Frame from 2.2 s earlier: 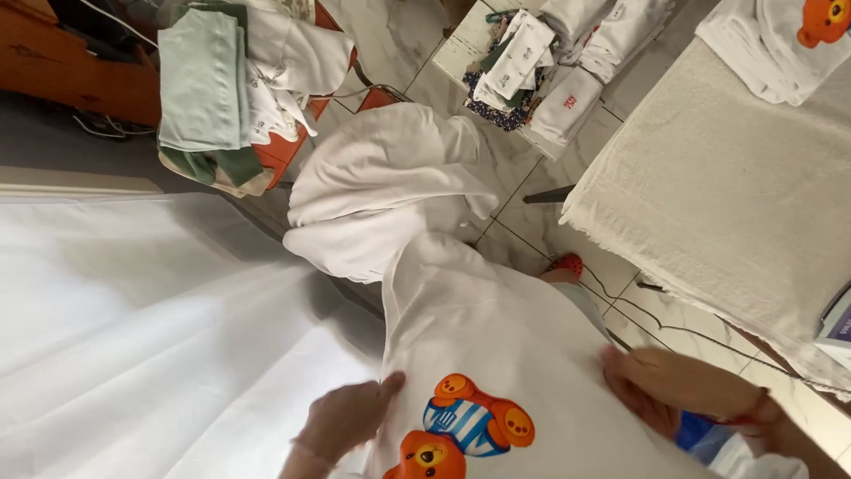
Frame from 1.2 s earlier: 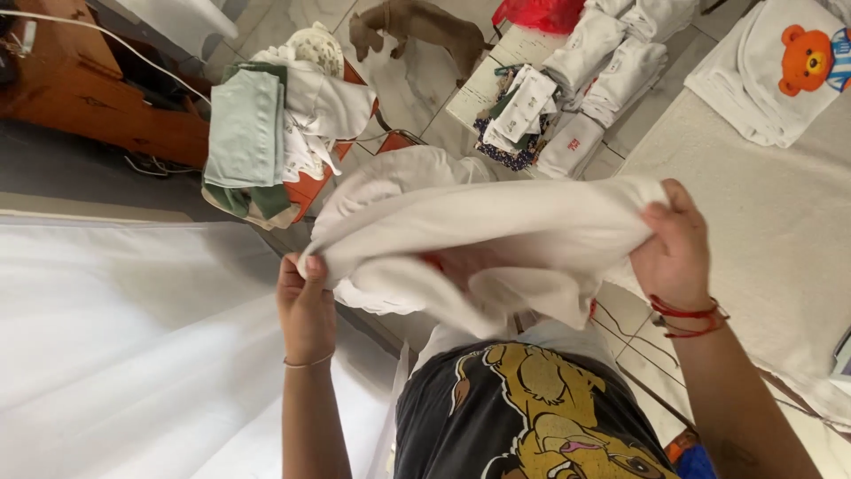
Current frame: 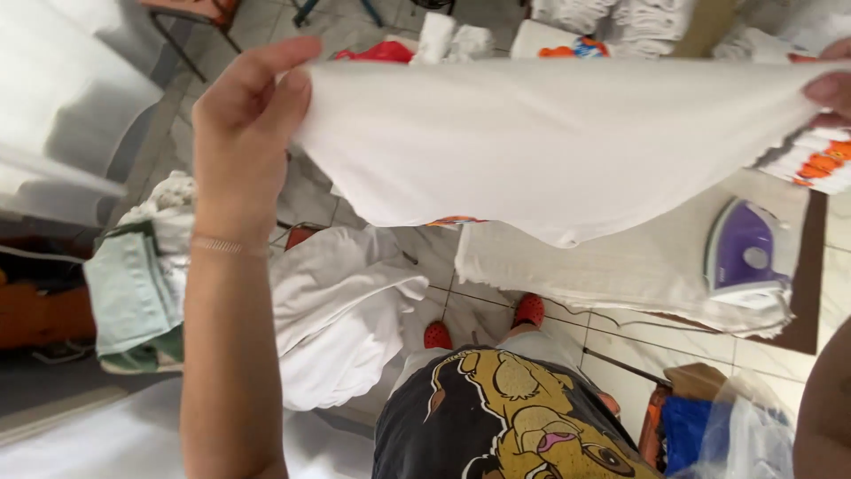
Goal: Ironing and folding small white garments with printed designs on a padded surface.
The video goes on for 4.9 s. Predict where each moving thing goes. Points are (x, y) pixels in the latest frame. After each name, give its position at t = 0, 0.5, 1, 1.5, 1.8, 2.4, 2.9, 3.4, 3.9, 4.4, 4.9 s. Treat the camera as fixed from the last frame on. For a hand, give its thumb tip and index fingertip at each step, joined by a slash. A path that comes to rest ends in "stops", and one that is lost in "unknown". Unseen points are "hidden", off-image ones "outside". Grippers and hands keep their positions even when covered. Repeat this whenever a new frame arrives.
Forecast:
white blanket with striped-shirt bear print: (545, 146) (669, 197) (599, 235) (593, 245) (623, 237) (599, 229) (587, 234) (590, 234) (583, 235) (583, 241) (584, 244)
purple and white iron: (745, 253) (745, 253) (745, 253) (745, 253) (745, 253) (745, 253) (700, 268) (646, 261) (614, 205) (603, 185) (639, 196)
left hand: (300, 79)/(316, 55) (523, 217)/(531, 194) (524, 248)/(515, 230) (537, 197)/(530, 186) (572, 183)/(570, 179) (532, 194)/(520, 193) (511, 280)/(491, 284) (503, 277)/(491, 272) (489, 276)/(487, 282) stops

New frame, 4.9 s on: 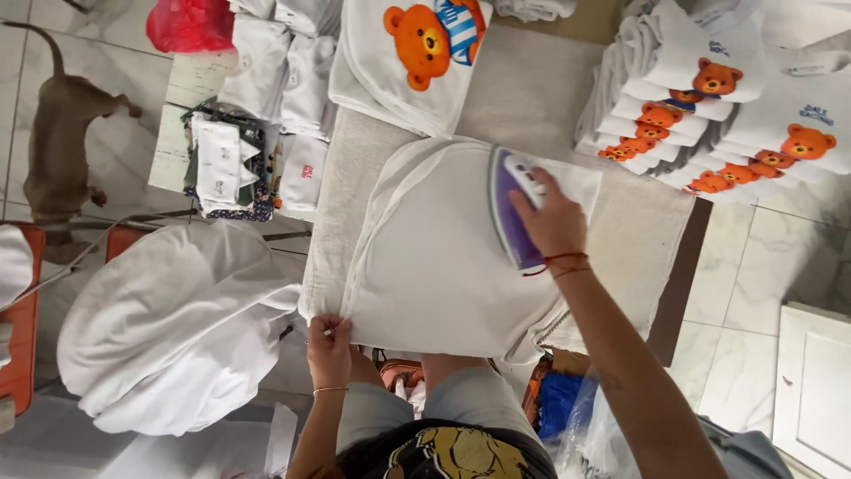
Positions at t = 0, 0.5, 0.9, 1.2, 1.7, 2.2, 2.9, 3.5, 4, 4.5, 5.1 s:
white blanket with striped-shirt bear print: (465, 253) (482, 247) (482, 247) (482, 247) (482, 247) (482, 247) (475, 243) (477, 248) (497, 245) (524, 257) (483, 246)
purple and white iron: (523, 209) (620, 283) (640, 277) (653, 274) (642, 262) (647, 265) (554, 292) (663, 282) (730, 297) (730, 297) (654, 278)
left hand: (345, 323)/(340, 324) (434, 258)/(441, 251) (451, 173)/(441, 177) (297, 202)/(298, 195) (446, 179)/(440, 168) (285, 198)/(277, 189) (355, 326)/(343, 336) (397, 220)/(367, 198) (425, 183)/(409, 184) (362, 315)/(372, 319) (381, 298)/(361, 301)
right hand: (512, 195)/(532, 175) (629, 266)/(646, 261) (649, 265)/(666, 258) (653, 264)/(671, 257) (649, 257)/(668, 250) (652, 257)/(672, 250) (521, 310)/(525, 282) (645, 261)/(674, 250) (613, 204)/(616, 199) (675, 394)/(667, 381) (657, 270)/(681, 259)

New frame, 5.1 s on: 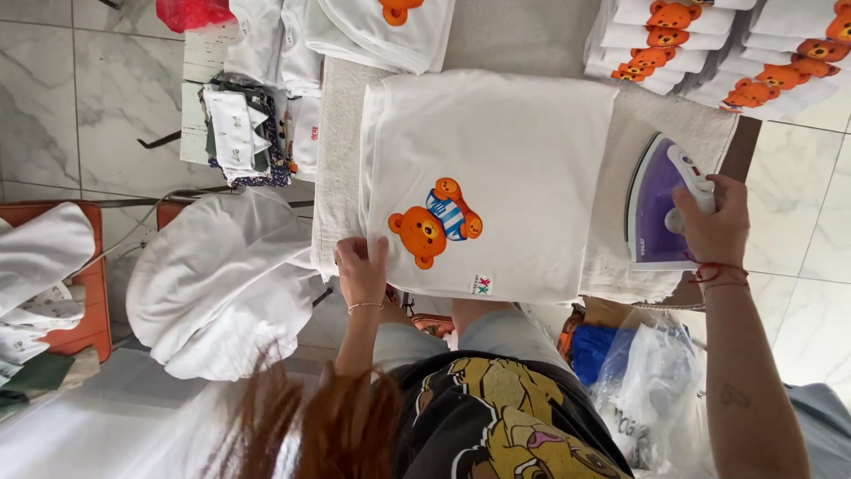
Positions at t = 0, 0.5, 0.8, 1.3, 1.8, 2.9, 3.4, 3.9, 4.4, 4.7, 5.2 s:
white blanket with striped-shirt bear print: (481, 186) (484, 179) (483, 185) (478, 175) (475, 169) (487, 176) stops
purple and white iron: (668, 204) (523, 196) (523, 227) (444, 255) (418, 250) (693, 232) (690, 223) (690, 223) (690, 223) (691, 211) (566, 190)
left hand: (382, 245)/(365, 250) (380, 245)/(366, 248) (379, 246)/(367, 254) (367, 251)/(363, 264) (363, 256)/(360, 265) (287, 223)/(284, 221) (404, 226)/(399, 216) (444, 236)/(447, 223) (606, 291)/(600, 277) (634, 355)/(613, 362) (463, 132)/(458, 92)
right hand: (679, 197)/(708, 183) (513, 207)/(520, 174) (525, 243)/(522, 217) (449, 274)/(433, 251) (420, 269)/(402, 240) (704, 213)/(723, 200) (558, 258)/(560, 254) (714, 264)/(709, 262) (733, 233)/(749, 213) (706, 215)/(744, 192) (574, 189)/(594, 158)

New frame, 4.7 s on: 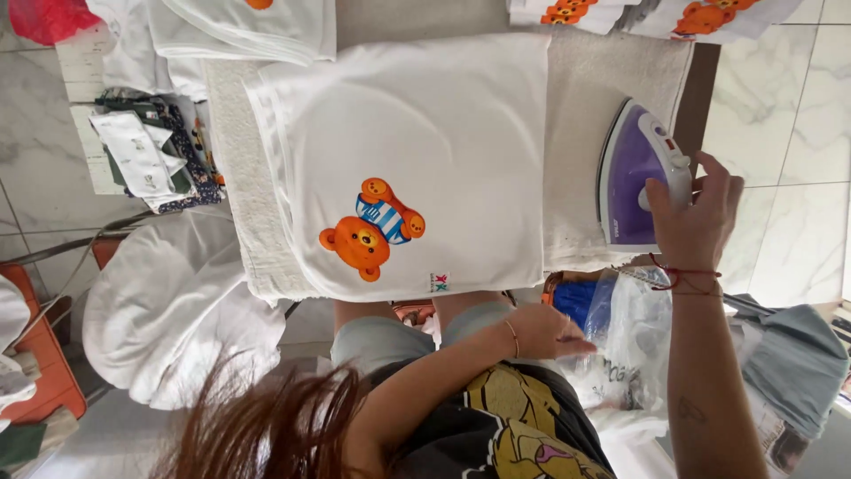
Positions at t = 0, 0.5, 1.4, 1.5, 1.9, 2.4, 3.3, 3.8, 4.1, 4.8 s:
white blanket with striped-shirt bear print: (410, 166) (410, 166) (410, 191) (412, 198) (416, 228) (411, 211) (403, 211) (405, 219) (421, 268) (432, 259)
purple and white iron: (644, 180) (502, 181) (620, 182) (620, 182) (620, 182) (594, 193) (586, 169) (631, 166) stops
left hand: (595, 351)/(579, 353) (378, 131)/(360, 88) (321, 243)/(305, 250) (318, 252)/(306, 263) (308, 273)/(282, 250) (262, 135)/(264, 150) (296, 133)/(271, 135) (300, 175)/(281, 172) (254, 300)/(241, 286) (274, 363)/(285, 362)
right hand: (656, 187)/(695, 156) (506, 184)/(523, 144) (517, 222)/(549, 221) (509, 238)/(538, 239) (599, 251)/(604, 241) (594, 181)/(618, 151) (585, 139)/(619, 125) (501, 153)/(535, 147) (561, 248)/(560, 227) (576, 349)/(568, 329)

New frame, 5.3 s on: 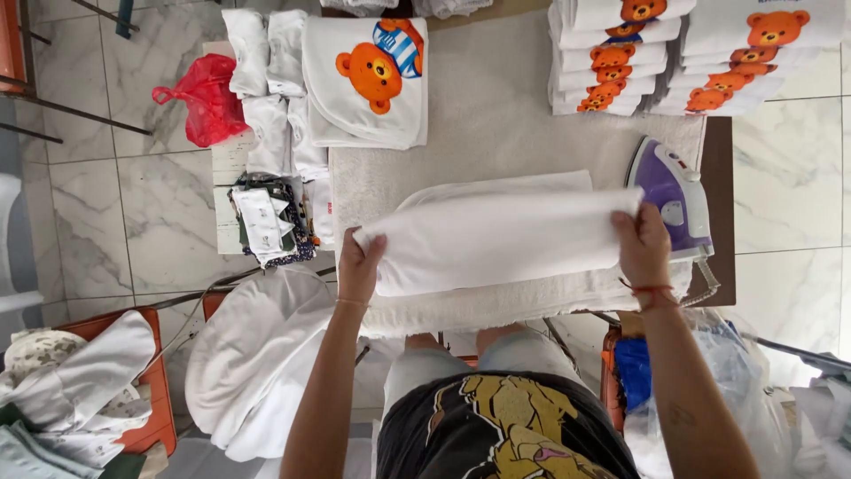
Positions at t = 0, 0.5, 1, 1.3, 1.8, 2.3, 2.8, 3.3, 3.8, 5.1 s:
white blanket with striped-shirt bear print: (499, 237) (489, 214) (508, 206) (550, 205) (559, 196) (554, 211) (549, 212) (548, 216) (324, 55) (291, 158)
white blanket with small print: (259, 362) (259, 362) (259, 362) (259, 362) (259, 362) (259, 362) (259, 362) (259, 362) (259, 362) (209, 425)
left hand: (386, 242)/(376, 235) (398, 233)/(377, 230) (457, 244)/(426, 222) (607, 290)/(600, 234) (544, 228)/(549, 183) (510, 174)/(505, 163) (505, 174)/(501, 172) (517, 218)/(495, 221) (317, 79)/(291, 65) (207, 463)/(206, 441)
right hand: (618, 218)/(622, 208) (582, 215)/(599, 198) (490, 245)/(467, 217) (589, 203)/(583, 196) (545, 216)/(549, 184) (583, 246)/(608, 217) (590, 249)/(607, 251) (575, 242)/(582, 243) (391, 91)/(396, 74) (260, 350)/(282, 323)

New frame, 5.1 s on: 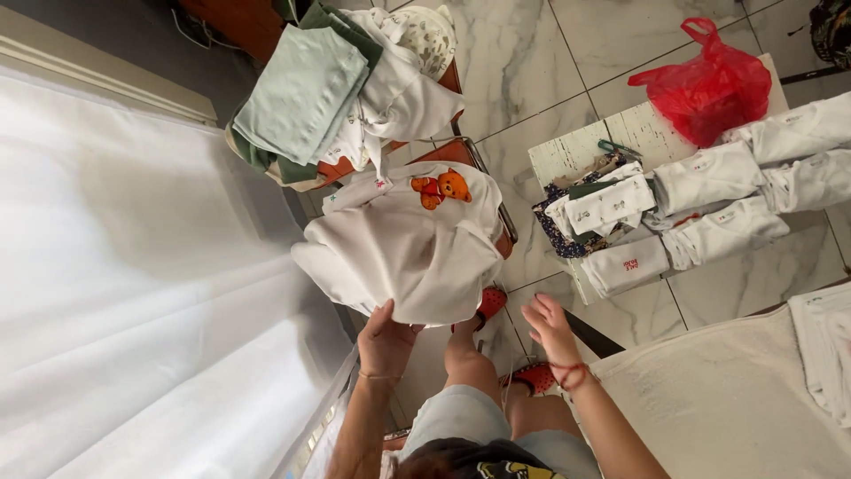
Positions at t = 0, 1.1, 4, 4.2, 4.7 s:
white blanket with small print: (399, 259) (554, 385) (525, 373) (543, 338) (514, 327)
left hand: (390, 301)/(401, 282) (525, 415)/(549, 389) (119, 342)/(127, 347) (115, 288)/(139, 328) (561, 387)/(546, 390)
right hand: (525, 307)/(538, 299) (699, 448)/(708, 430) outside outside (604, 380)/(584, 374)

